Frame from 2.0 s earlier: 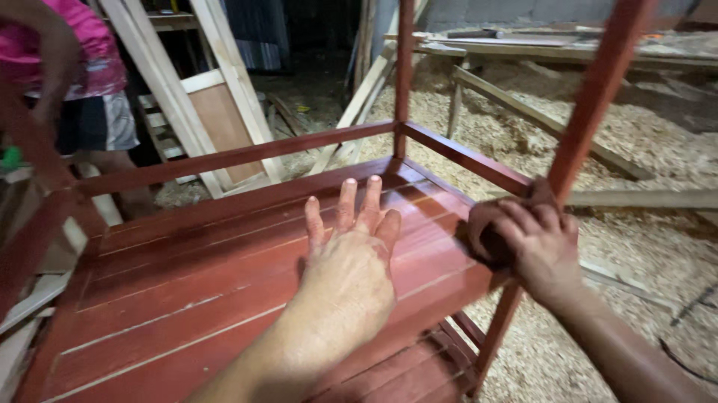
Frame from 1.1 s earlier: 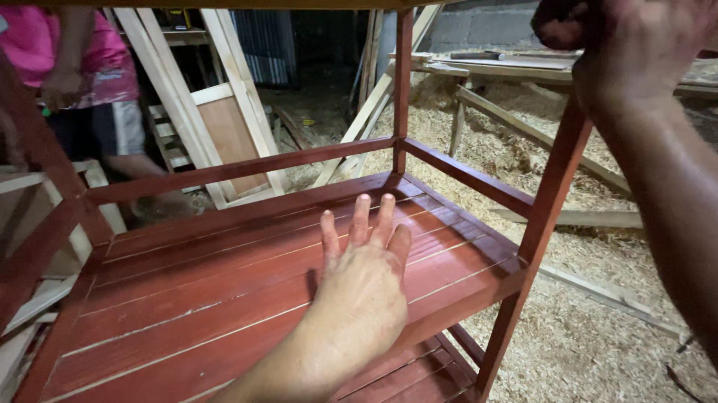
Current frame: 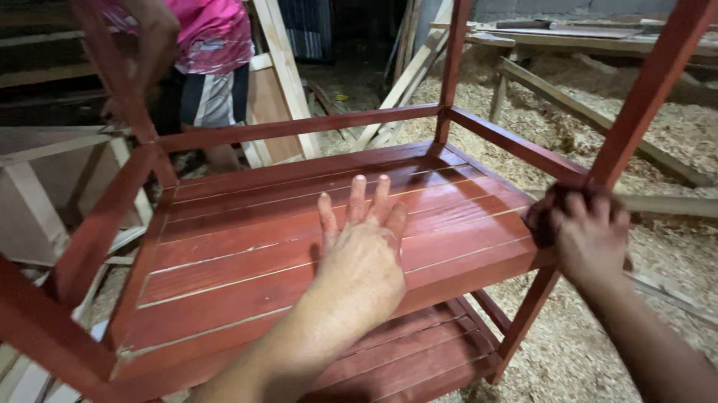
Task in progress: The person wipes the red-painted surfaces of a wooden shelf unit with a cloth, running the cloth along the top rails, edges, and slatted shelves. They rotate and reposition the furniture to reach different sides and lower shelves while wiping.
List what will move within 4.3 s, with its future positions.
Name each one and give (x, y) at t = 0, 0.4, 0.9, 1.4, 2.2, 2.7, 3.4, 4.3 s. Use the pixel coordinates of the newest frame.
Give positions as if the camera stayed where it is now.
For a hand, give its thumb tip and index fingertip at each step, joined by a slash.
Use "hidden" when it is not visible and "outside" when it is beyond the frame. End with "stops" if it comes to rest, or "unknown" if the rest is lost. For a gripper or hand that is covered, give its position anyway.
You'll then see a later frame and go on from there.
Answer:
reddish-brown cloth: (555, 213) (558, 221) (519, 236) (366, 314) (126, 384) (328, 317) (524, 254) (442, 275)
left hand: (384, 263)/(399, 201) (371, 277)/(379, 219) (362, 290)/(362, 233) (323, 266)/(315, 219) (258, 281)/(251, 232) (292, 287)/(285, 241) (330, 270)/(327, 226) (316, 272)/(308, 224)
right hand: (566, 226)/(559, 210) (548, 229)/(559, 223) (507, 262)/(530, 248) (333, 374)/(328, 341) outside (315, 363)/(300, 351) (516, 257)/(535, 244) (435, 301)/(455, 275)

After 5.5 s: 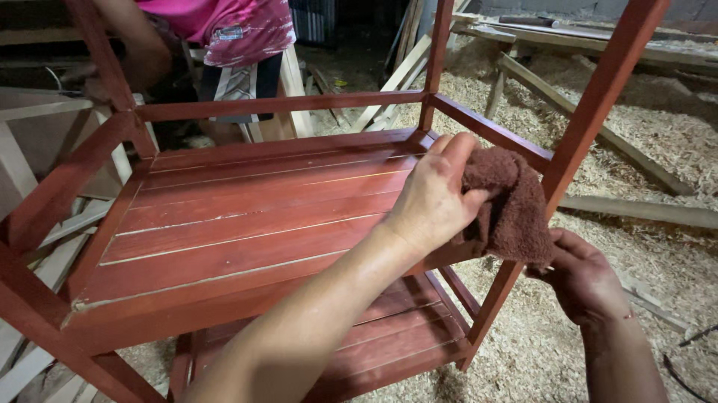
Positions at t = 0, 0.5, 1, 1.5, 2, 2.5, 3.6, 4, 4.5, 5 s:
reddish-brown cloth: (507, 204) (501, 227) (549, 283) (526, 270) (520, 272) (526, 289) (529, 276) (521, 275) (520, 282) (513, 291)
left hand: (485, 196)/(476, 151) (472, 198)/(506, 158) (536, 270)/(535, 265) (519, 270)/(521, 262) (515, 274)/(520, 271) (515, 268)/(521, 263) (506, 264)/(512, 258) stops
right hand: (539, 241)/(529, 236) (563, 247)/(551, 246) (570, 242)/(571, 221) (527, 241)/(521, 207) (518, 256)/(530, 217) (550, 266)/(547, 237) (543, 235)/(545, 210) (525, 245)/(515, 200) (517, 248)/(517, 198) (522, 269)/(529, 233)

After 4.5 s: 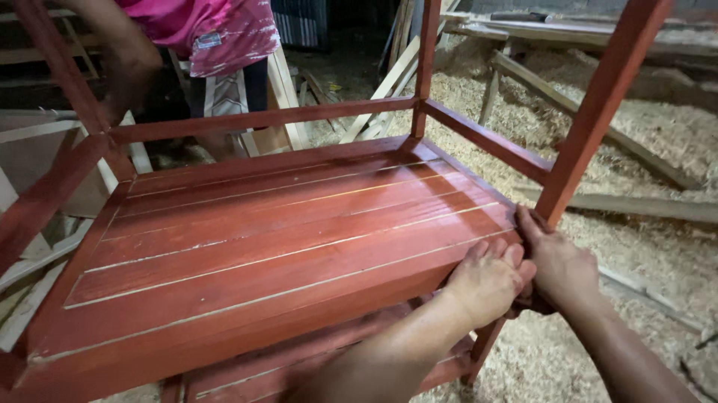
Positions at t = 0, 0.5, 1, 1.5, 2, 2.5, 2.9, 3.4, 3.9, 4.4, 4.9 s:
reddish-brown cloth: (530, 296) (522, 305) (530, 300) (530, 301) (532, 297) (542, 298) (538, 265) (523, 278) (531, 254) (484, 267) (386, 279)
left hand: (515, 287)/(518, 276) (511, 283)/(518, 275) (508, 298)/(516, 273) (507, 284)/(518, 273) (511, 307)/(519, 277) (510, 281)/(515, 274) (513, 251)/(511, 249) (504, 254)/(503, 246) (512, 253)/(515, 243) (464, 271)/(468, 256) (363, 286)/(365, 266)
right hand: (524, 258)/(521, 205) (530, 279)/(536, 240) (537, 267)/(525, 230) (538, 270)/(535, 233) (528, 257)/(526, 225) (576, 253)/(580, 248) (542, 218)/(569, 198) (526, 228)/(535, 213) (528, 218)/(523, 195) (494, 234)/(479, 215) (390, 242)/(374, 229)

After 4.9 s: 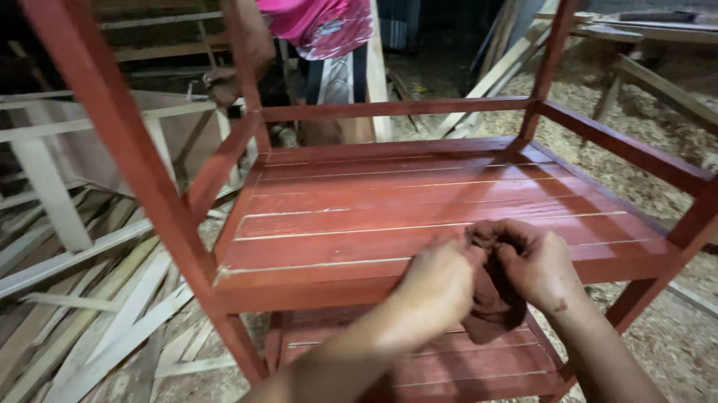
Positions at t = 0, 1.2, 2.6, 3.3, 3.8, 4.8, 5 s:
reddish-brown cloth: (494, 280) (391, 213) (324, 222) (406, 219) (511, 210) (277, 206) (264, 212)
left hand: (470, 282)/(474, 263) (421, 232)/(372, 148) (335, 250)/(322, 193) (414, 250)/(432, 197) (498, 231)/(554, 199) (283, 242)/(287, 178) (272, 250)/(276, 190)
right hand: (501, 244)/(484, 228) (410, 210)/(397, 194) (461, 275)/(458, 268) (500, 245)/(479, 231) (498, 234)/(480, 217) (384, 234)/(376, 228) (384, 230)/(377, 221)

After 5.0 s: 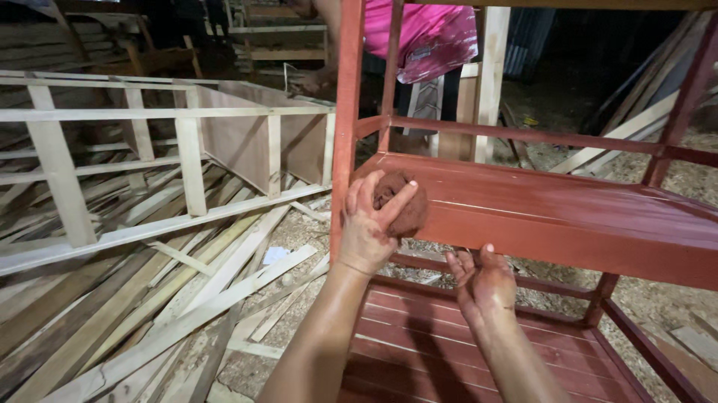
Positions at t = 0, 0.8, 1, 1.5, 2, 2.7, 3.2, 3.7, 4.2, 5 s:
reddish-brown cloth: (395, 201) (352, 132) (353, 175) (352, 312) (364, 269) (357, 305) (359, 243) (350, 365) (364, 231) (369, 235)
left hand: (390, 235)/(413, 184) (359, 148)/(337, 104) (355, 187)/(339, 140) (375, 314)/(363, 276) (364, 298)/(378, 288) (378, 322)/(379, 303) (377, 277)/(386, 262) (380, 392)/(381, 368) (360, 266)/(394, 241) (380, 259)/(376, 220)
right hand: (489, 244)/(482, 234) (498, 247)/(489, 237) (502, 237)/(490, 226) (506, 229)/(490, 219) (498, 225)/(485, 214) (505, 221)/(488, 210) (507, 218)/(488, 206) stops

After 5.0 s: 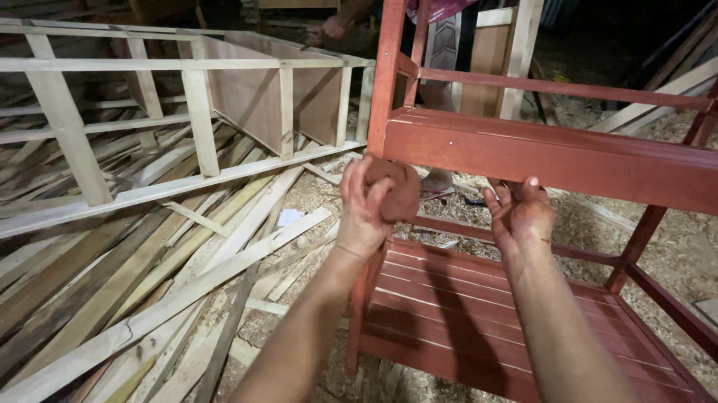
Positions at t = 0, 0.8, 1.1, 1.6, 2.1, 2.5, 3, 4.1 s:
reddish-brown cloth: (393, 190) (379, 232) (357, 311) (378, 282) (364, 280) (365, 282) (361, 304) (355, 277)
left hand: (402, 215)/(401, 174) (388, 244)/(375, 209) (383, 307)/(370, 284) (392, 292)/(397, 269) (393, 272)/(382, 265) (400, 271)/(394, 264) (389, 309)/(381, 293) (377, 283)/(368, 274)
right hand: (539, 172)/(520, 160) (533, 172)/(516, 163) (532, 170)/(513, 158) (521, 180)/(504, 171) (527, 202)/(507, 192) (530, 201)/(515, 194) (525, 191)/(507, 187) (500, 271)/(546, 249)

